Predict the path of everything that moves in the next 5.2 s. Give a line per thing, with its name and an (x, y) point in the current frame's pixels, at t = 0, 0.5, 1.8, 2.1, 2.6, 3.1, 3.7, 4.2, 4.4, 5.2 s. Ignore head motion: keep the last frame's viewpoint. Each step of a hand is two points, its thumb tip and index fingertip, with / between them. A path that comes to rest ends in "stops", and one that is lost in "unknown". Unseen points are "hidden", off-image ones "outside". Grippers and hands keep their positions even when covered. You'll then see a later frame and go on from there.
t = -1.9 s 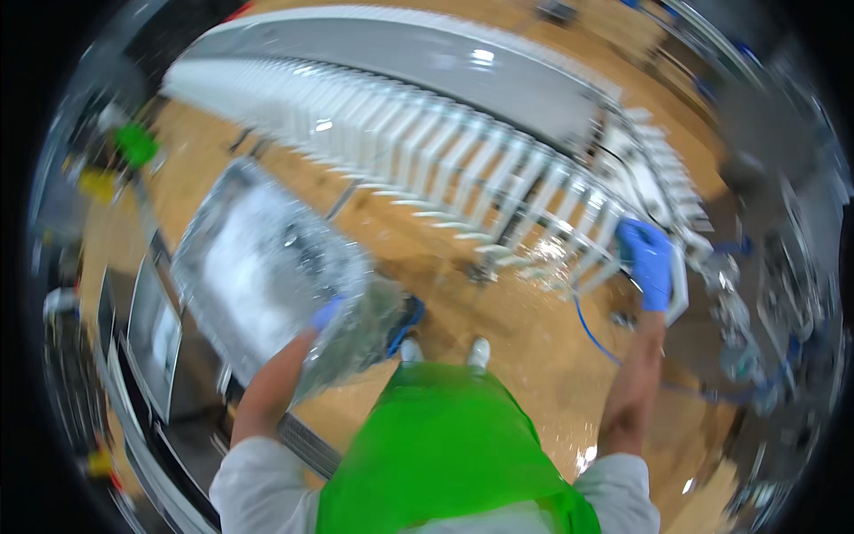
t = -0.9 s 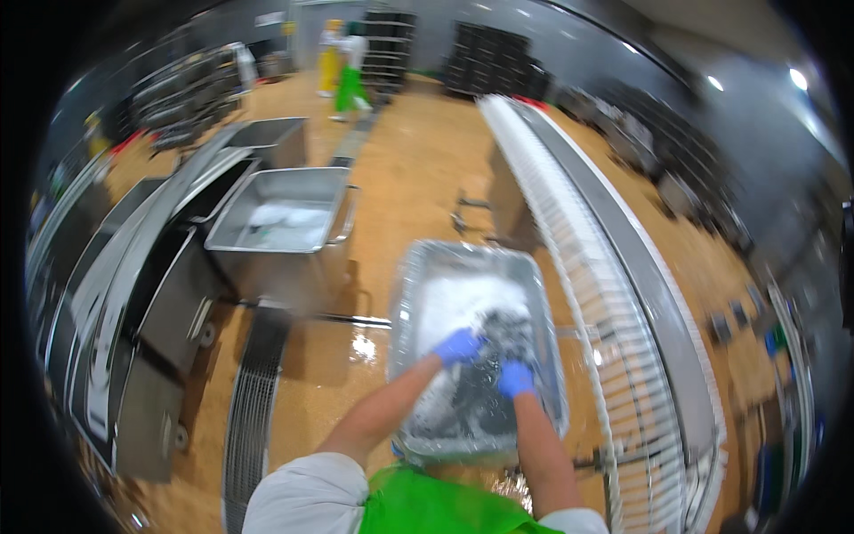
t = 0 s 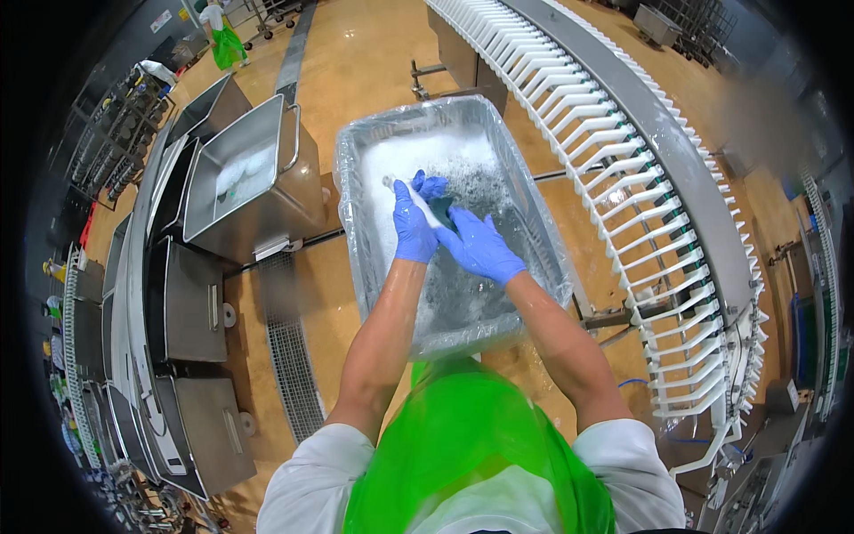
white plastic conveyor hook: (423, 207) (420, 237) (404, 220) (391, 229) (400, 207) (410, 193) (466, 229) (493, 230) (479, 236) (465, 214)
dark green scouring pad: (443, 211) (444, 266) (433, 220) (413, 238) (403, 237) (398, 237) (495, 213) hidden hidden hidden
left hand: (394, 180)/(422, 172) (377, 176)/(405, 196) (354, 172)/(390, 183) (352, 178)/(381, 190) (398, 177)/(416, 196) (415, 171)/(429, 189) (501, 206)/(507, 221) (521, 197)/(535, 214) (516, 211)/(515, 232) (499, 166)/(493, 179)
right hand: (439, 233)/(453, 209) (432, 289)/(436, 272) (415, 226)/(411, 230) (393, 237)/(394, 237) (424, 224)/(416, 224) (423, 236)/(421, 245) (487, 228)/(487, 229) (516, 210)/(512, 216) (490, 260)/(494, 258) (449, 278)/(470, 279)

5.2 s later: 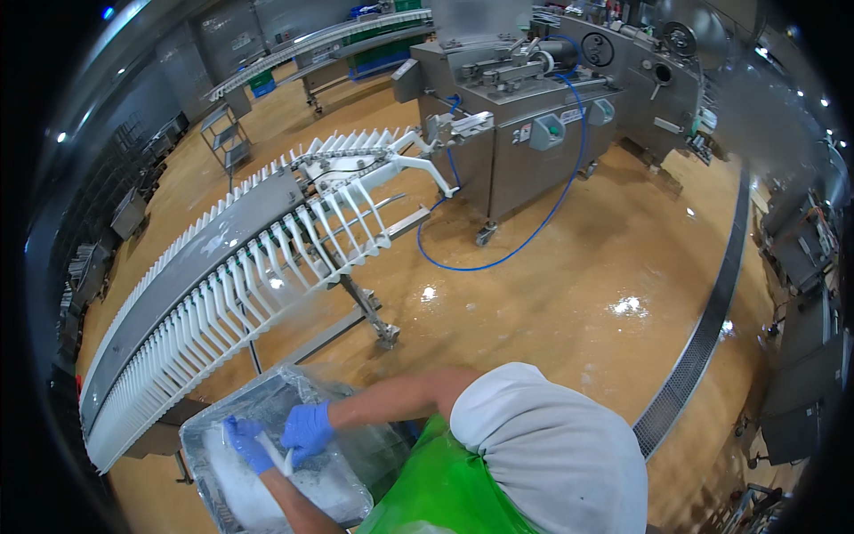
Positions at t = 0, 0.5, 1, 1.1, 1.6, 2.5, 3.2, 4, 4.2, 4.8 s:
white plastic conveyor hook: (268, 447) (264, 436) (260, 425) (268, 418) (307, 421) (206, 497) (213, 494) (216, 493) (208, 488) (193, 484)
dark green scouring pad: hidden hidden (373, 274) (448, 193) (395, 288) (307, 474) hidden hidden hidden hidden
plastic-lined grey wash tub: (274, 454) (274, 454) (274, 454) (274, 454) (274, 454) (293, 456) (285, 455) (284, 467) (286, 466) (270, 471)
left hand: (225, 420)/(235, 425) (290, 431)/(281, 428) (269, 423)/(273, 422) (274, 418)/(280, 413) (312, 408)/(310, 419) (205, 485)/(211, 485) (197, 474)/(206, 473) (194, 480)/(206, 483) (187, 477)/(200, 480) (176, 479)/(188, 483)
right hand: (299, 462)/(301, 444) (324, 438)/(318, 431) (370, 272)/(370, 269) (443, 182)/(444, 180) (457, 134)/(462, 136) (320, 397)/(305, 372) (355, 459)/(366, 444) (346, 457)/(357, 450) (335, 468)/(341, 454) (312, 476)/(317, 463)

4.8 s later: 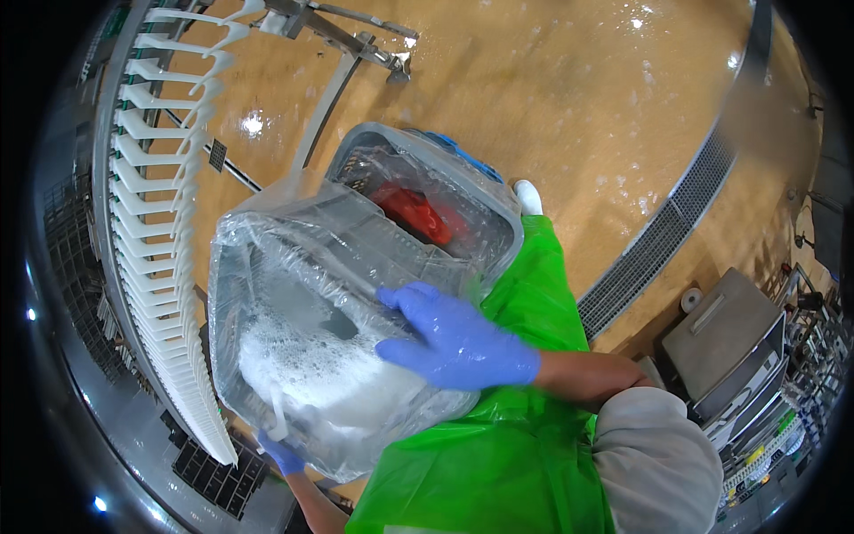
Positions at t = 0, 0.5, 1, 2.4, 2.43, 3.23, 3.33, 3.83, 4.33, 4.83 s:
white plastic conveyor hook: (279, 417) (281, 429) (277, 430) (293, 419) (293, 418) (360, 327) (352, 321) (384, 302) (406, 286) (442, 261)
plastic-lined grey wash tub: (336, 334) (333, 361) (334, 366) (360, 312) (357, 311) (303, 380) (310, 366) (322, 356) (303, 332) (305, 305)
green scrub brush: hidden hidden hidden hidden hidden (452, 98) (488, 80) outside outside (372, 309)
left hand: (262, 430)/(275, 420) (259, 439)/(274, 433) (258, 438)/(270, 434) (269, 427)/(275, 418) (269, 427)/(274, 418) (383, 314)/(370, 313) (376, 304)/(375, 310) (406, 290)/(406, 291) (441, 222)/(420, 230) (438, 230)/(445, 222)
right hand: (395, 332)/(391, 296) (411, 226)/(410, 221) (379, 220)/(381, 215) (442, 195)/(442, 187) (442, 194)/(443, 186) (509, 110)/(514, 102) (541, 90)/(541, 86) outside outside (372, 262)/(361, 251)

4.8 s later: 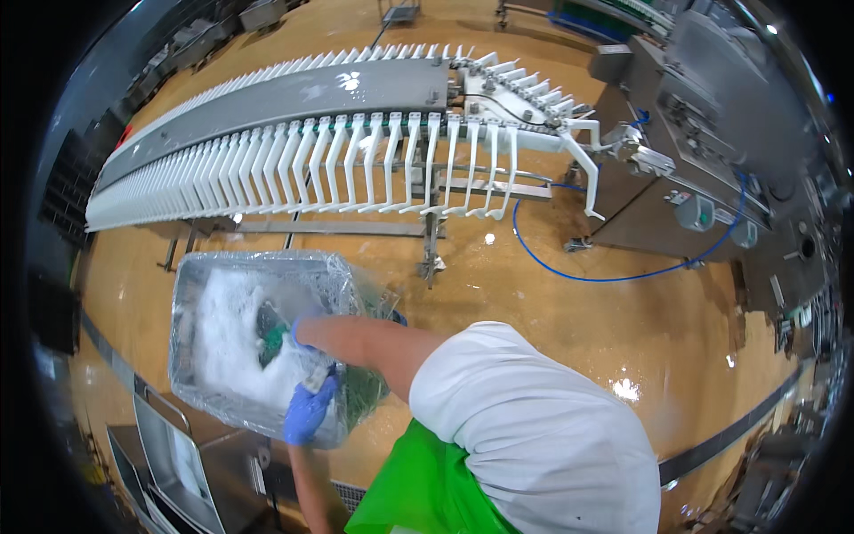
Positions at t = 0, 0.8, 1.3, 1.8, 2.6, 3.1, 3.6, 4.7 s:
white plastic conveyor hook: (318, 380) hidden hidden hidden (334, 321) (344, 326) (347, 337) hidden
green scrub brush: (274, 342) (647, 234) (663, 183) (655, 184) (655, 184) (634, 206) (643, 180) (664, 183)
left hand: (328, 375)/(334, 374) (326, 328)/(326, 319) (315, 332)/(323, 328) (333, 325)/(335, 317) (335, 343)/(335, 338) (341, 342)/(339, 335) (346, 356)/(343, 347) (346, 355)/(343, 348)
right hand: (299, 332)/(302, 322) (641, 266)/(627, 271) (644, 198)/(639, 204) (650, 192)/(640, 203) (640, 196)/(635, 204) (643, 222)/(651, 227) (656, 198)/(664, 202) (682, 197)/(691, 199)

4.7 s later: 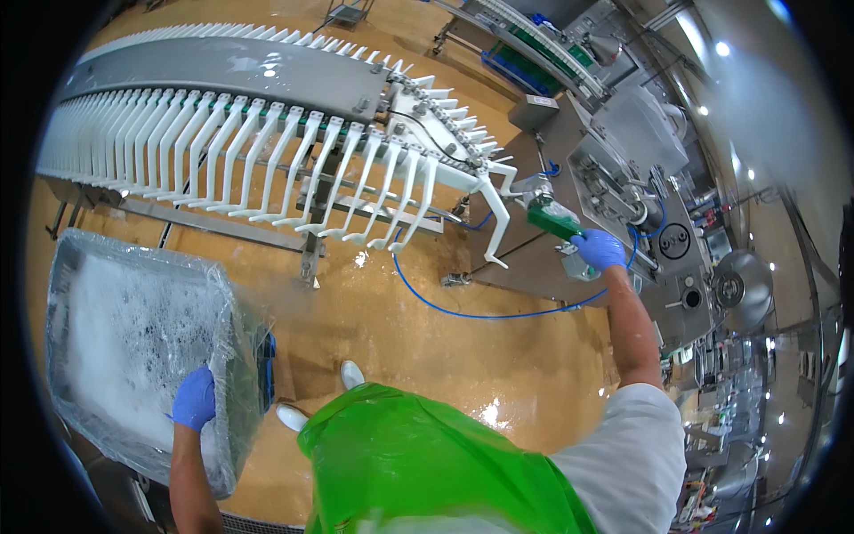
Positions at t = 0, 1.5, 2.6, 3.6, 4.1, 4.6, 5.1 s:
white plastic conveyor hook: hidden hidden (217, 354) (201, 348) (164, 336) (110, 375) (85, 422)
green scrub brush: (558, 224) (593, 202) (521, 208) (526, 206) (209, 291) (117, 303) (138, 296)
left hand: (214, 386)/(210, 378) (211, 375)/(211, 365) (210, 373)/(209, 369) (207, 359)/(199, 364) (185, 335)/(175, 332) (115, 373)/(115, 374) (82, 408)/(85, 402)
right hand: (575, 239)/(583, 242) (591, 208)/(583, 224) (523, 233)/(526, 235) (540, 221)/(541, 236) (269, 306)/(264, 289) (135, 317)/(130, 287) (114, 391)/(104, 380)

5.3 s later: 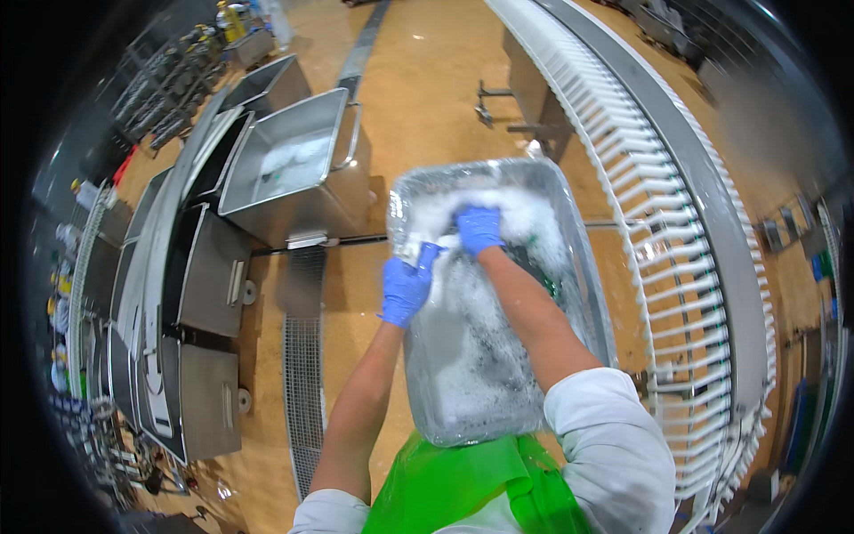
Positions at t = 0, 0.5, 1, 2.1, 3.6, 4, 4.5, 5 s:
white plastic conveyor hook: (424, 247) (416, 252) (461, 251) (450, 285) (470, 318) (463, 333) (472, 318) (494, 276)
dark green scouring pad: hidden hidden hidden (481, 307) (545, 267) (518, 292) (530, 286) (522, 285)
left hand: (431, 248)/(432, 256) (431, 253)/(435, 260) (472, 260)/(461, 261) (421, 223)/(449, 239) (491, 259)/(493, 290) (495, 276)/(498, 304) (494, 274)/(499, 286) (497, 293)/(493, 283)
right hand: (461, 219)/(462, 213) (426, 263)/(421, 261) (479, 315)/(480, 317) (462, 327)/(459, 312) (538, 255)/(530, 250) (515, 276)/(506, 273) (525, 278)/(520, 285) (524, 280)/(523, 280)

